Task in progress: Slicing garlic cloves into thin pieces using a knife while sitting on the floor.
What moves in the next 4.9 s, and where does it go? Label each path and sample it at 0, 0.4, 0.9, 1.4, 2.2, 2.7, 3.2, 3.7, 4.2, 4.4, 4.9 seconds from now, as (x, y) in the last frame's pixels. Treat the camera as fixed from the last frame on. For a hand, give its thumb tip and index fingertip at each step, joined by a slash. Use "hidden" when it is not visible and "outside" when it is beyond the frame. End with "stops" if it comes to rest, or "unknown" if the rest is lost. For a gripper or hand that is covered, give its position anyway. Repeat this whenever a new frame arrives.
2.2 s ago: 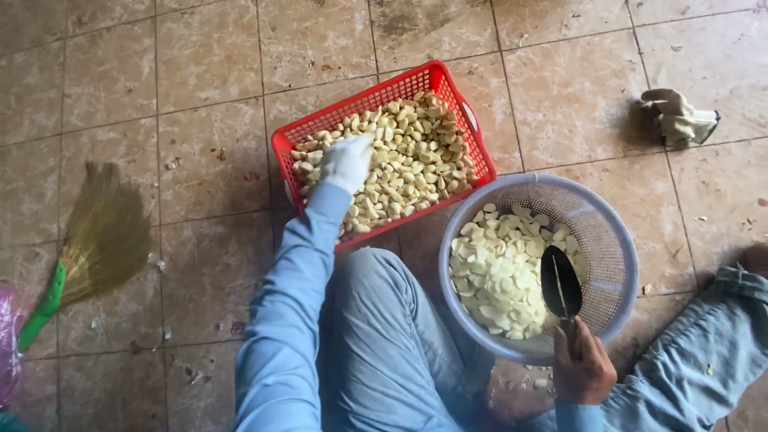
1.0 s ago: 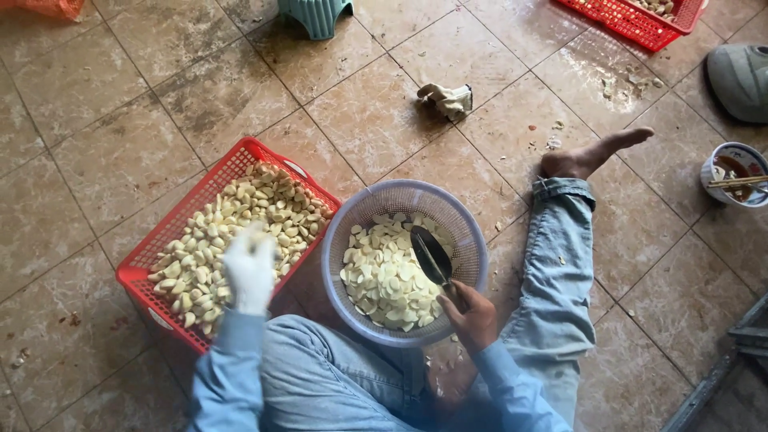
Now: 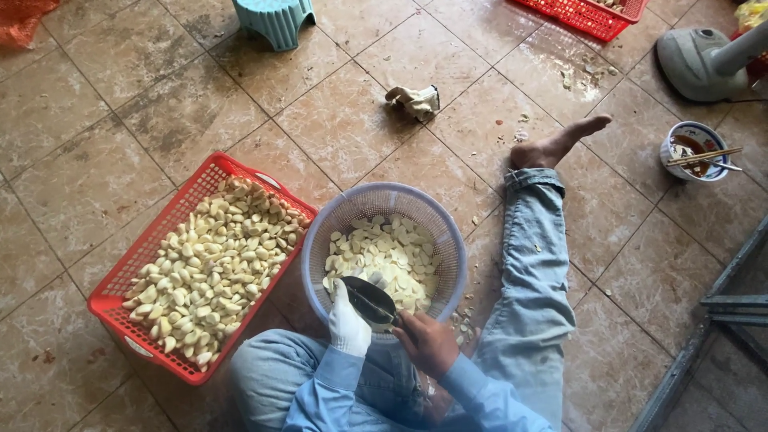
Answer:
black oval-bladed slicing knife: (370, 301) (375, 279) (372, 277) (371, 270) (368, 274) (370, 261) (381, 261) (395, 264) (409, 267) (406, 266) (395, 263)
left hand: (338, 289)/(350, 284) (362, 295)/(361, 281) (351, 283)/(362, 283) (361, 284)/(366, 282) (345, 271)/(356, 278) (352, 274)/(362, 272) (391, 302)/(393, 274) (371, 317)/(368, 303) (190, 253)/(179, 251) (187, 253)/(190, 254) (365, 307)/(364, 286)
right hand: (398, 329)/(399, 311) (395, 310)/(397, 299) (391, 310)/(393, 301) (388, 303)/(393, 294) (388, 304)/(392, 298) (391, 293)/(397, 281) (404, 296)/(406, 279) (415, 299)/(417, 281) (429, 304)/(432, 283) (427, 301)/(429, 281) (394, 313)/(399, 293)

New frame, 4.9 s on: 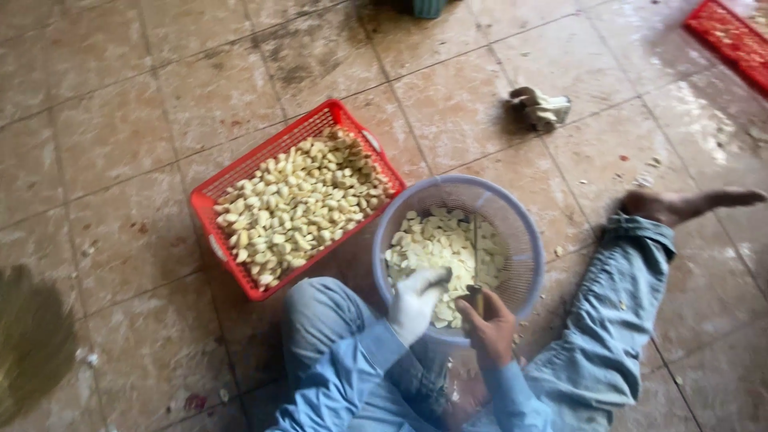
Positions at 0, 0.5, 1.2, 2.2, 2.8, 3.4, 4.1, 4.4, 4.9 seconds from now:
black oval-bladed slicing knife: (476, 258) (499, 258) (439, 293) (451, 262) (437, 285) (462, 254) (477, 261) (482, 267) (489, 270)
left hand: (436, 289)/(442, 269) (454, 302)/(456, 277) (400, 261)/(435, 255) (418, 265)/(431, 260) (409, 255)/(429, 255) (430, 254)/(445, 252) (450, 290)/(452, 272) (345, 212)/(348, 200) (318, 167)/(315, 168)
right hand: (459, 306)/(470, 289) (465, 304)/(484, 288) (456, 332)/(461, 310) (462, 301)/(464, 290) (457, 316)/(457, 306) (473, 290)/(479, 276) (489, 302)/(498, 284) (496, 312)/(505, 291) (496, 313)/(508, 295)

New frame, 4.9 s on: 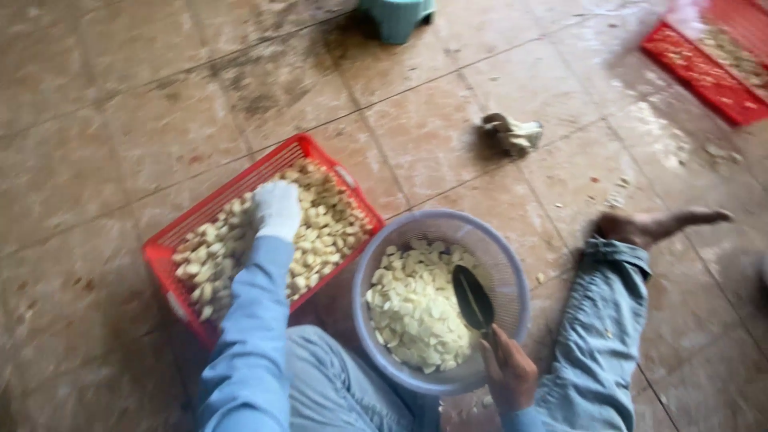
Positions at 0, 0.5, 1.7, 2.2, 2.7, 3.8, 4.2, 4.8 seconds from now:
black oval-bladed slicing knife: (474, 301) (466, 297) (425, 305) (414, 318) (415, 301) (417, 311) (421, 313) (444, 289)
left hand: (288, 196)/(285, 197) (356, 281)/(356, 259) (412, 323)/(417, 308) (381, 301)/(394, 291) (402, 316)/(410, 309) (402, 284)/(418, 289) (394, 283)/(416, 285) (426, 316)/(422, 296)
right hand: (484, 347)/(495, 327) (462, 353)/(479, 327) (429, 356)/(443, 335) (433, 353)/(439, 335) (431, 339)/(434, 326) (432, 349)/(436, 337) (433, 351)/(440, 336) (456, 330)/(466, 315)

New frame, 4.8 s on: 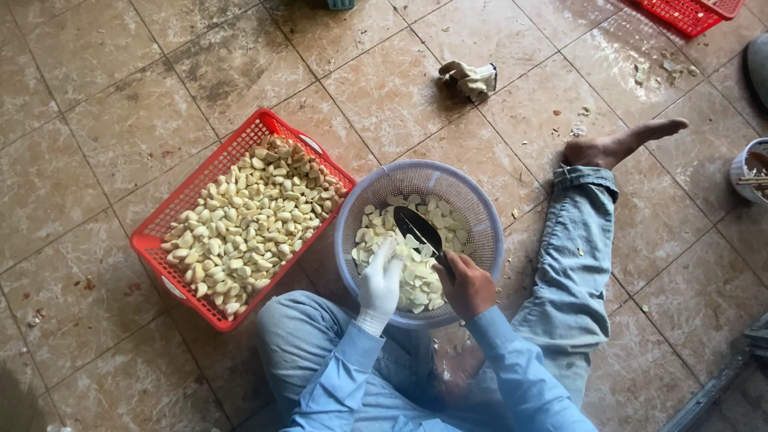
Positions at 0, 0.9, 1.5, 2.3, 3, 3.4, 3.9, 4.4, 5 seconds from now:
black oval-bladed slicing knife: (419, 232) (448, 236) (449, 234) (432, 234) (392, 279) (405, 249) (396, 272) (410, 245) (403, 271)
left hand: (403, 257)/(399, 240) (292, 154)/(281, 147) (309, 195)/(315, 182) (413, 296)/(413, 266) (352, 258)/(377, 256) (385, 266)/(389, 255) (370, 252)/(384, 250) (373, 253)/(391, 249) (370, 245)/(390, 241)
right hand: (435, 268)/(443, 252) (463, 276)/(470, 256) (455, 279)/(465, 262) (422, 286)/(431, 263) (423, 304)/(421, 294) (424, 284)/(427, 270) (420, 295)/(419, 295) (427, 279)/(427, 275) (429, 297)/(430, 299)

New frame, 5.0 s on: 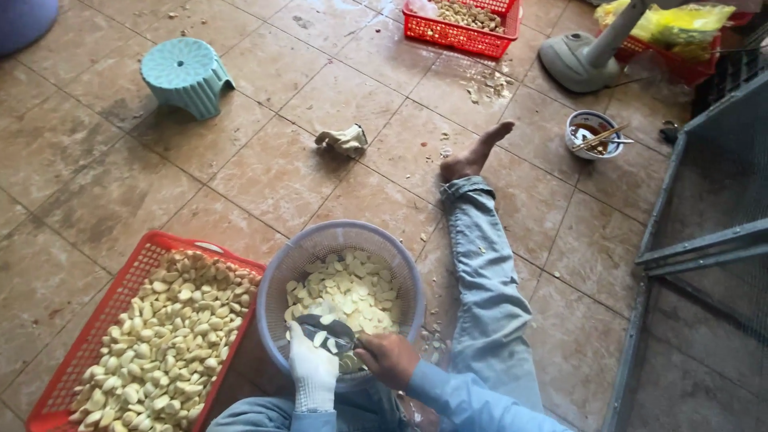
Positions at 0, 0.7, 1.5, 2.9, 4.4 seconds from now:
black oval-bladed slicing knife: (326, 334) (342, 304) (362, 291) (347, 283) (336, 319)
left hand: (292, 323)/(311, 311) (346, 324)/(332, 296) (185, 317)/(164, 311) (358, 343)/(359, 325) (313, 340)/(317, 326)
right hand: (358, 347)/(361, 349) (368, 324)/(366, 307) (389, 317)/(390, 298) (365, 333)/(368, 308) (364, 342)/(363, 336)

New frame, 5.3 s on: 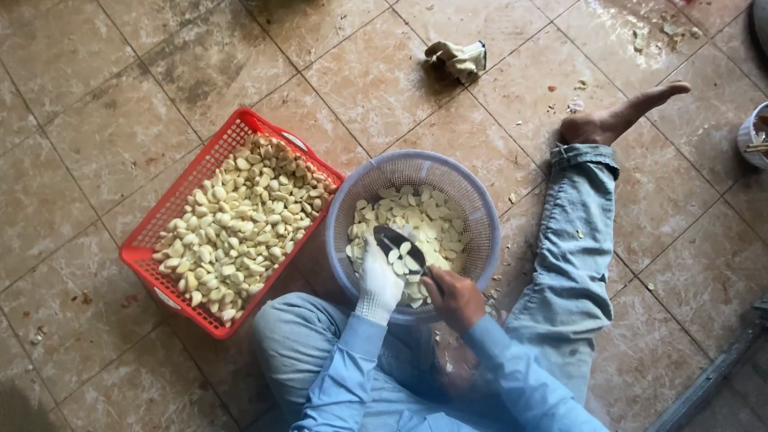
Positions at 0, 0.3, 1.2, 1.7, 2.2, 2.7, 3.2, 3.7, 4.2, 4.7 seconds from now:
black oval-bladed slicing knife: (401, 250) (404, 252) (408, 238) (406, 237) (414, 236) (428, 233) (452, 224) (450, 227) (448, 228) (439, 214)
left hand: (366, 223)/(395, 230) (369, 236)/(392, 232) (387, 237)/(392, 241) (412, 245)/(403, 251) (417, 263)/(404, 253) (416, 270)/(408, 260) (270, 174)/(264, 168) (269, 188)/(262, 187) (270, 189)/(267, 184) (374, 244)/(373, 231)
right hand: (423, 279)/(427, 267) (427, 279)/(430, 268) (428, 270)/(434, 257) (428, 268)/(434, 255) (434, 268)/(441, 254) (443, 268)/(450, 252) (464, 265)/(474, 247) (462, 268)/(471, 251) (461, 265)/(471, 249) (437, 269)/(450, 244)

